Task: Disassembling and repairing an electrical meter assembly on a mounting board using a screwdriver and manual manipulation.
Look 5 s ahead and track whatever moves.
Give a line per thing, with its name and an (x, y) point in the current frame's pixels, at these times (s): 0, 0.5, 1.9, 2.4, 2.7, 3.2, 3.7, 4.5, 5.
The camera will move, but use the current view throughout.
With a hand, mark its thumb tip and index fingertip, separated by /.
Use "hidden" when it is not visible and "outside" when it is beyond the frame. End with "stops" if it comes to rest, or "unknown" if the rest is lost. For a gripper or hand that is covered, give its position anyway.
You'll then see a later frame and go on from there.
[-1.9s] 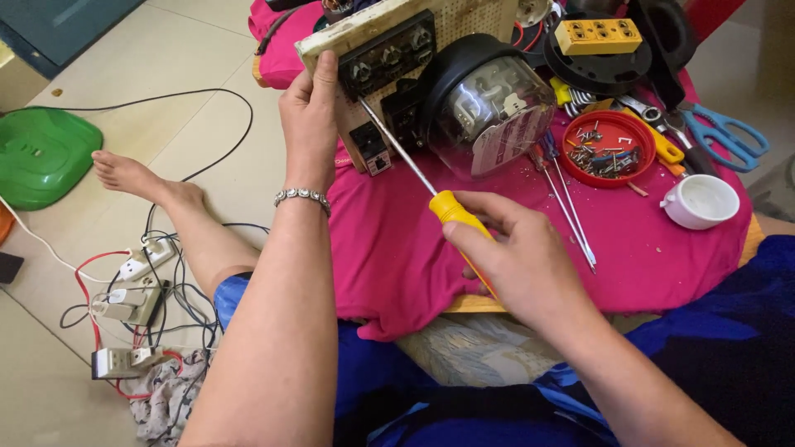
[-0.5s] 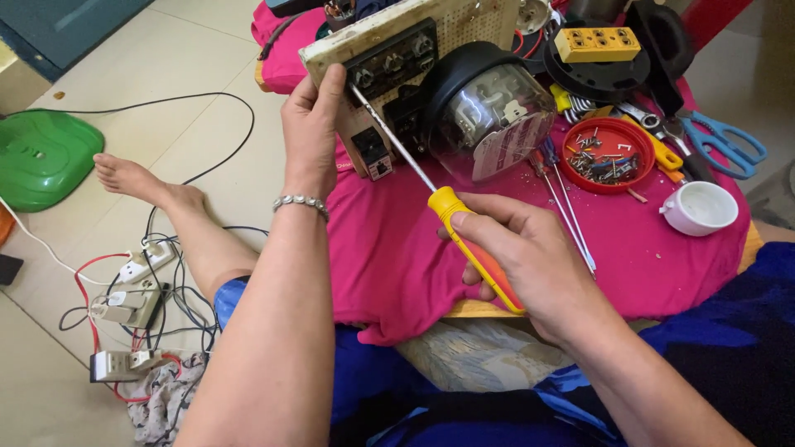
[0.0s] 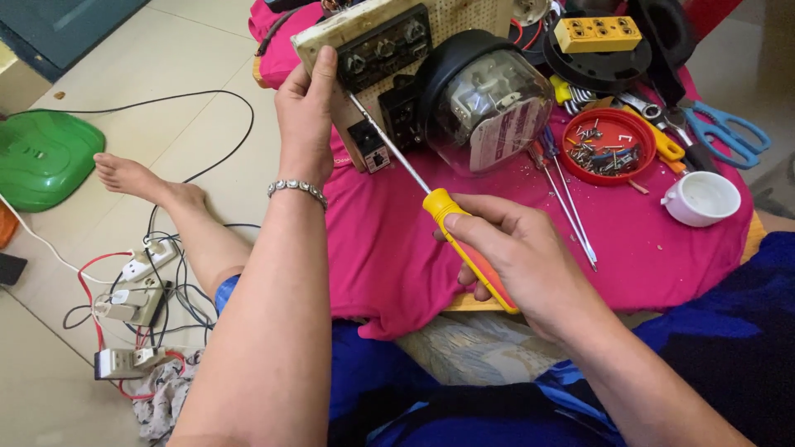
yellow and red handled screwdriver: (442, 207) (437, 194) (439, 196) (443, 185) (431, 191) (427, 187) (437, 193) (436, 208) (440, 202)
left hand: (327, 56)/(342, 65) (318, 47)/(334, 64) (330, 55)/(346, 72) (331, 56)/(346, 75) (329, 53)/(345, 81) (326, 47)/(341, 79) (328, 60)/(343, 80) (336, 64)/(349, 89) (330, 66)/(342, 87)
right hand: (454, 223)/(438, 204) (445, 221)/(435, 190) (441, 223)/(444, 193) (478, 190)/(421, 197) (458, 193)/(423, 214) (451, 189)/(423, 199) (463, 193)/(417, 201) (434, 227)/(442, 204) (468, 228)/(439, 206)

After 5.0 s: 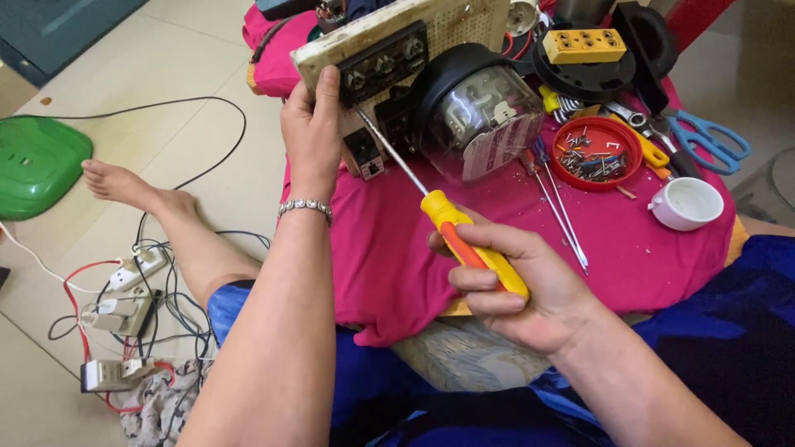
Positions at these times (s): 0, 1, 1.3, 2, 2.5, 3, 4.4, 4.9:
right hand: (468, 234)/(439, 212) (451, 261)/(457, 196) (474, 235)/(427, 226) (453, 264)/(458, 202) (462, 245)/(438, 234) (470, 233)/(436, 244) (437, 257)/(438, 209) (480, 232)/(431, 237)

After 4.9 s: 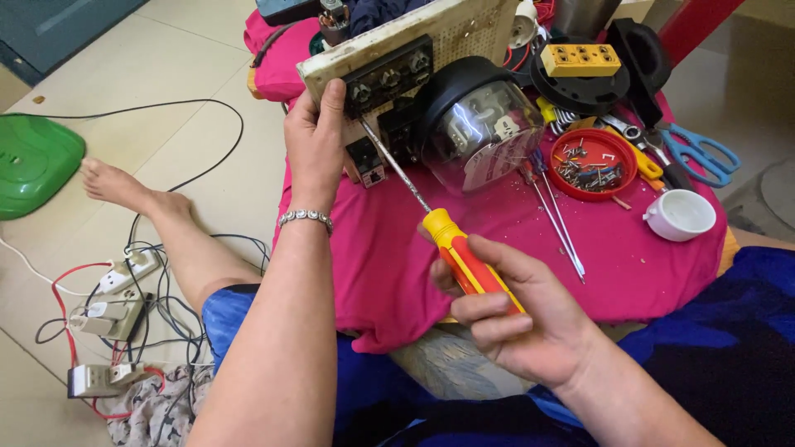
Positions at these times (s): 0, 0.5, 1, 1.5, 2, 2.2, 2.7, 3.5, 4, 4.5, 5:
yellow and red handled screwdriver: (442, 227) (441, 234) (451, 228) (453, 225) (443, 226) (453, 225) (443, 234) (452, 228) (456, 222) (459, 224) (449, 233)
right hand: (482, 241)/(433, 245) (469, 254)/(447, 260) (452, 263)/(455, 211) (462, 266)/(463, 201) (469, 240)/(442, 244) (460, 263)/(460, 199) (440, 271)/(445, 215) (470, 250)/(449, 228) (463, 270)/(460, 203) (462, 261)/(462, 202) (476, 233)/(445, 252)

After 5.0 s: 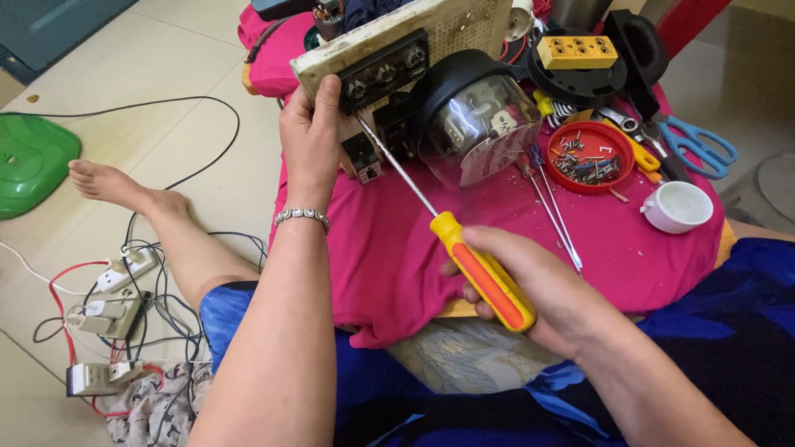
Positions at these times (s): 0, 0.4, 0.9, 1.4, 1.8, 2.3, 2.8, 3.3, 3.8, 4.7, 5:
yellow and red handled screwdriver: (448, 230) (451, 232) (455, 229) (454, 238) (456, 235) (471, 234) (495, 244) (585, 223) (629, 230) (570, 237) (529, 243)
left hand: (331, 82)/(339, 107) (334, 84)/(343, 102) (334, 107)/(318, 86) (337, 127)/(352, 139) (337, 131)/(349, 131) (347, 133)/(365, 129) (363, 146)/(367, 145) (472, 217)/(477, 204) (560, 182)/(552, 193) (498, 211)/(506, 211) (434, 184)/(448, 181)
right hand: (476, 229)/(445, 249) (456, 255)/(447, 229) (461, 267)/(454, 215) (466, 267)/(452, 231) (465, 275)/(461, 225) (481, 274)/(480, 226) (505, 280)/(499, 237) (599, 242)/(584, 219) (634, 239)/(630, 231) (566, 265)/(573, 230) (534, 278)/(528, 235)

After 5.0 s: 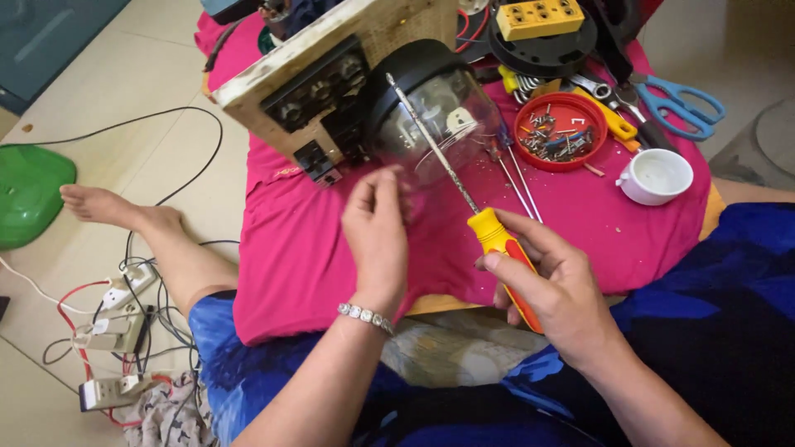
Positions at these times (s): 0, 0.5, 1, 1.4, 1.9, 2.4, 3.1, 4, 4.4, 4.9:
yellow and red handled screwdriver: (488, 227) (461, 198) (458, 189) (465, 184) (451, 187) (455, 177) (445, 185) (459, 188) (463, 189) (460, 196)
left hand: (388, 178)/(404, 173) (354, 118)/(360, 105) (365, 114)/(295, 7) (370, 87)/(306, 17) (363, 81)/(306, 14) (364, 78)/(305, 15) (363, 85)/(307, 20) (365, 89)/(308, 25) stops
right hand: (494, 263)/(490, 219) (470, 226)/(464, 189) (470, 215)/(463, 182) (501, 197)/(463, 200) (466, 210)/(455, 182) (493, 182)/(434, 185) (483, 192)/(424, 196) (498, 205)/(445, 208) (464, 232)/(471, 186) (461, 236)/(465, 192)

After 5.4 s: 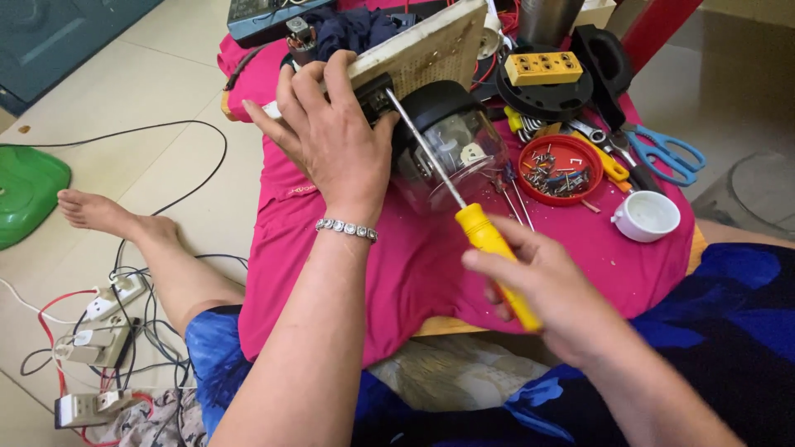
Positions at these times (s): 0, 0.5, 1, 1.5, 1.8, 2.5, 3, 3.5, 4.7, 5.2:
yellow and red handled screwdriver: (475, 222) (474, 224) (475, 223) (484, 225) (494, 230) (495, 238) (511, 215) (489, 214) (480, 232) (493, 225)
left hand: (388, 119)/(346, 55) (390, 119)/(346, 54) (391, 122)/(347, 57) (390, 124)/(347, 60) (393, 127)/(351, 62) (385, 134)/(348, 62) (387, 130)/(350, 58) (383, 123)/(346, 51) (384, 132)/(346, 64) (383, 139)/(347, 71)
right hand: (474, 262)/(468, 224) (488, 249)/(469, 243) (494, 251)/(470, 240) (492, 258)/(486, 220) (496, 272)/(502, 220) (498, 275)/(496, 240) (514, 251)/(516, 209) (484, 241)/(490, 207) (483, 201)/(431, 212) (494, 195)/(442, 201)

